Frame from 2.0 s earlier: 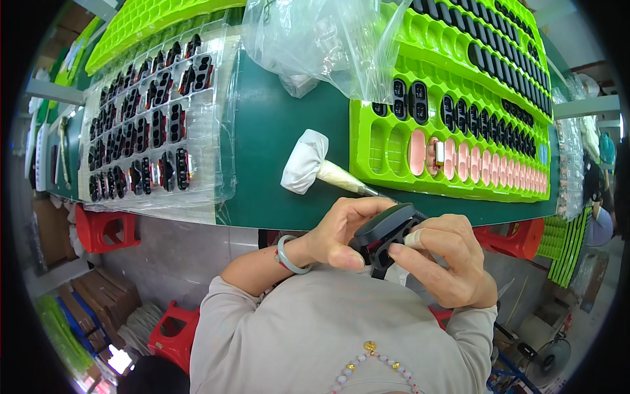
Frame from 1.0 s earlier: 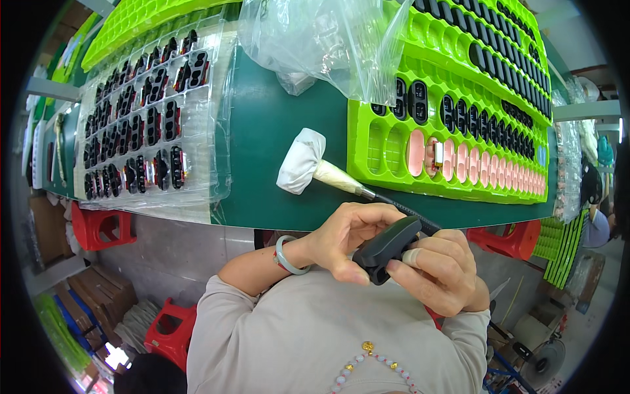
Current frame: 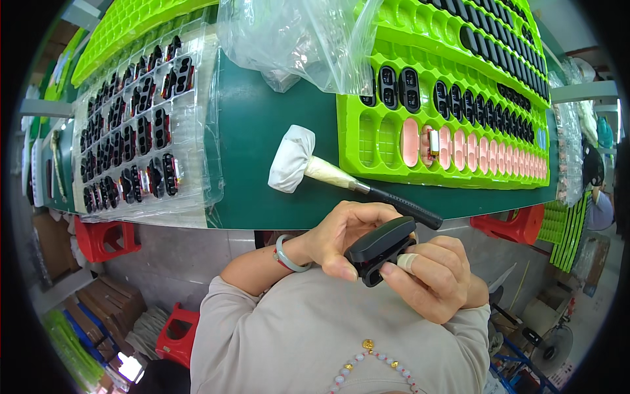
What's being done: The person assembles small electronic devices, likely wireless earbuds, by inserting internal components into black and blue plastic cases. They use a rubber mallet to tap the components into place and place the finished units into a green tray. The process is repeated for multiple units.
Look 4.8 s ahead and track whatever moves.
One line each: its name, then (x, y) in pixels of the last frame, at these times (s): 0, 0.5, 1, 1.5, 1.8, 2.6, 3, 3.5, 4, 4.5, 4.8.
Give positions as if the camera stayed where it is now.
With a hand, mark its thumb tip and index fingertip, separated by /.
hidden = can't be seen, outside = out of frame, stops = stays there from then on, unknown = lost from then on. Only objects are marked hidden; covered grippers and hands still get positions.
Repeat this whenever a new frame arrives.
left hand: (354, 290)/(406, 232) (366, 288)/(406, 234) (365, 291)/(408, 238) (358, 294)/(411, 239) (361, 291)/(411, 239) (366, 284)/(408, 234) (369, 282)/(408, 231) (364, 281)/(408, 230) (364, 271)/(412, 224) (366, 262)/(413, 217) (371, 259)/(417, 214)
right hand: (396, 272)/(388, 268) (394, 271)/(387, 265) (396, 275)/(388, 270) (403, 279)/(395, 273) (398, 281)/(391, 275) (398, 275)/(391, 266) (397, 270)/(391, 264) (397, 267)/(392, 261) (410, 270)/(398, 254) (409, 261)/(399, 243) (397, 250)/(396, 237)

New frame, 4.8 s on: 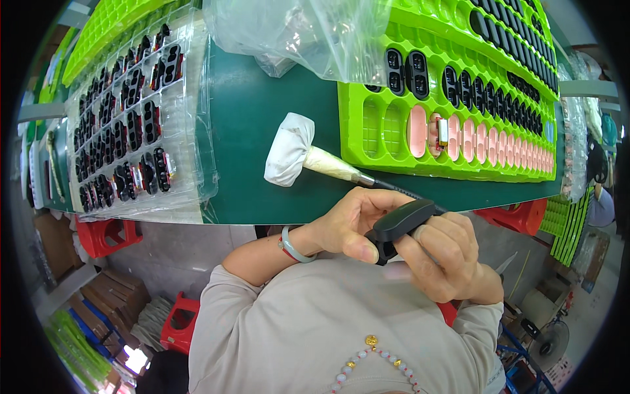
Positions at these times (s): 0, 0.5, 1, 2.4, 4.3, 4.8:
left hand: (376, 262)/(423, 208) (402, 223)/(421, 199) (442, 247)/(445, 246) (394, 211)/(399, 206) (414, 261)/(437, 220) (285, 224)/(235, 220)
right hand: (403, 247)/(402, 235) (417, 222)/(420, 213) (438, 266)/(463, 264) (402, 223)/(405, 208) (460, 233)/(431, 249) (332, 184)/(318, 147)

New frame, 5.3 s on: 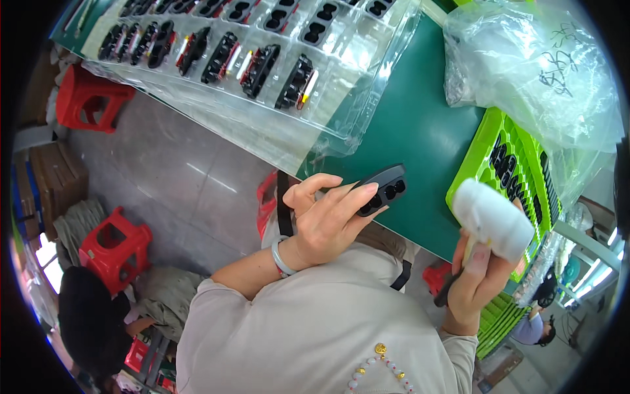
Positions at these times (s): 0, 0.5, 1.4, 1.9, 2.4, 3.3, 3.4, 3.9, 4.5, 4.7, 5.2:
left hand: (372, 207)/(369, 189) (376, 217)/(378, 201) (373, 218)/(372, 206) (375, 219)/(373, 206) (370, 232)/(355, 207) (442, 263)/(477, 192) (449, 261)/(485, 195) (431, 262)/(459, 256) (436, 258)/(474, 208) (439, 261)/(467, 184) (443, 256)/(460, 180)
right hand: (472, 248)/(495, 210) (431, 256)/(435, 233) (441, 260)/(439, 247) (432, 258)/(430, 239) (445, 224)/(459, 188) (495, 251)/(471, 229) (492, 291)/(490, 248) (458, 269)/(472, 272) (469, 252)/(449, 240) (499, 257)/(457, 232) (487, 250)/(465, 234)

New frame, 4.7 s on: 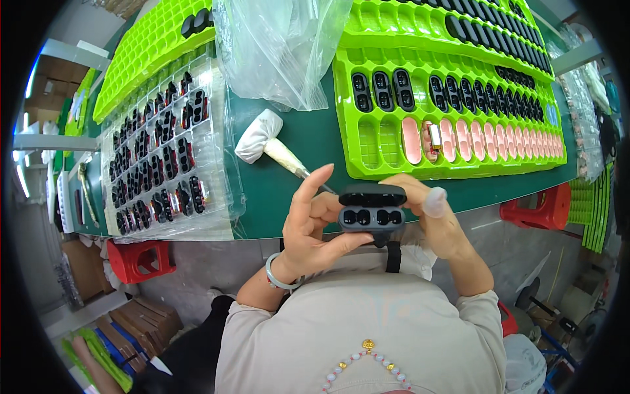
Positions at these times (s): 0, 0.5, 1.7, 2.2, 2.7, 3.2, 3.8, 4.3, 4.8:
left hand: (367, 237)/(323, 161) (363, 231)/(330, 157) (324, 235)/(361, 233) (161, 43)/(156, 50) (165, 45)/(155, 43) (344, 177)/(341, 170) (360, 140)/(359, 123) (463, 36)/(446, 25) (444, 26)/(419, 8)
right hand: (431, 189)/(378, 196) (406, 194)/(385, 192) (360, 237)/(341, 203) (380, 200)/(368, 186) (462, 117)/(457, 101) outside outside (552, 114)/(560, 103) (514, 153)/(529, 140)

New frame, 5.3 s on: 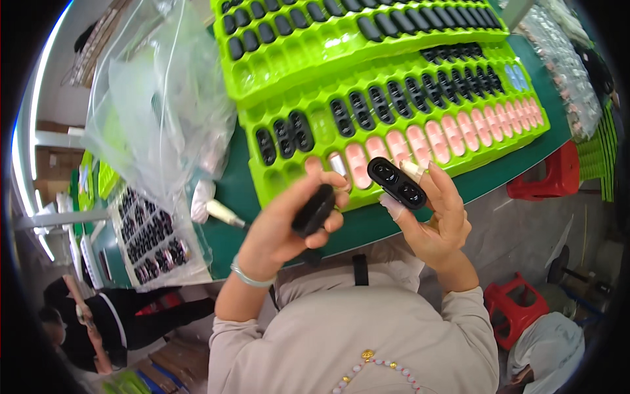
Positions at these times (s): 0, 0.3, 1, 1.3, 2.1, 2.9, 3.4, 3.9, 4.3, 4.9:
left hand: (311, 173)/(340, 184) (314, 224)/(322, 198) (310, 252)/(311, 228) (310, 251)/(310, 228) (311, 252)/(311, 231) (281, 210)/(308, 204) (270, 196)/(286, 209) (272, 198)/(278, 207) (298, 214)/(303, 218) (268, 236)/(292, 173)
right hand: (390, 202)/(428, 163) (350, 244)/(367, 196) (331, 257)/(333, 227) (330, 256)/(332, 226) (332, 257)/(333, 228) (311, 219)/(320, 196) (313, 221)/(316, 198) (298, 241)/(302, 203) (327, 227)/(312, 226) (345, 251)/(319, 232)

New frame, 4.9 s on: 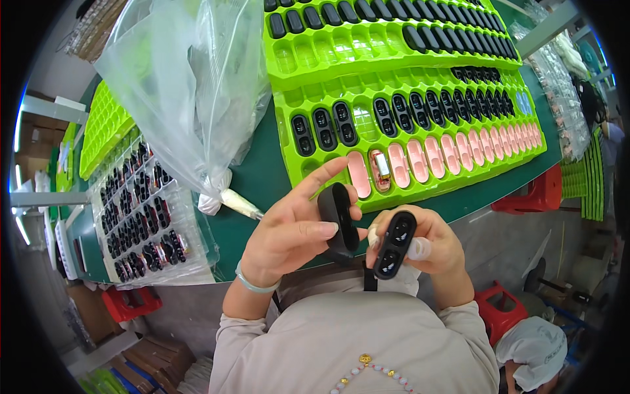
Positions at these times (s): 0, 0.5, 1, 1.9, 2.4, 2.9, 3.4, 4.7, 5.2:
left hand: (331, 231)/(347, 165) (347, 219)/(359, 184) (353, 226)/(360, 186) (368, 237)/(360, 195) (350, 234)/(362, 197) (347, 212)/(341, 177) (278, 279)/(328, 225) (209, 286)/(257, 242) (210, 286)/(255, 245)
right hand: (413, 246)/(375, 228) (396, 224)/(375, 204) (383, 225)/(373, 208) (376, 229)/(374, 208) (389, 219)/(363, 209) (402, 217)/(412, 183) (350, 269)/(330, 262) (181, 181)/(168, 182) (170, 161)/(165, 158)

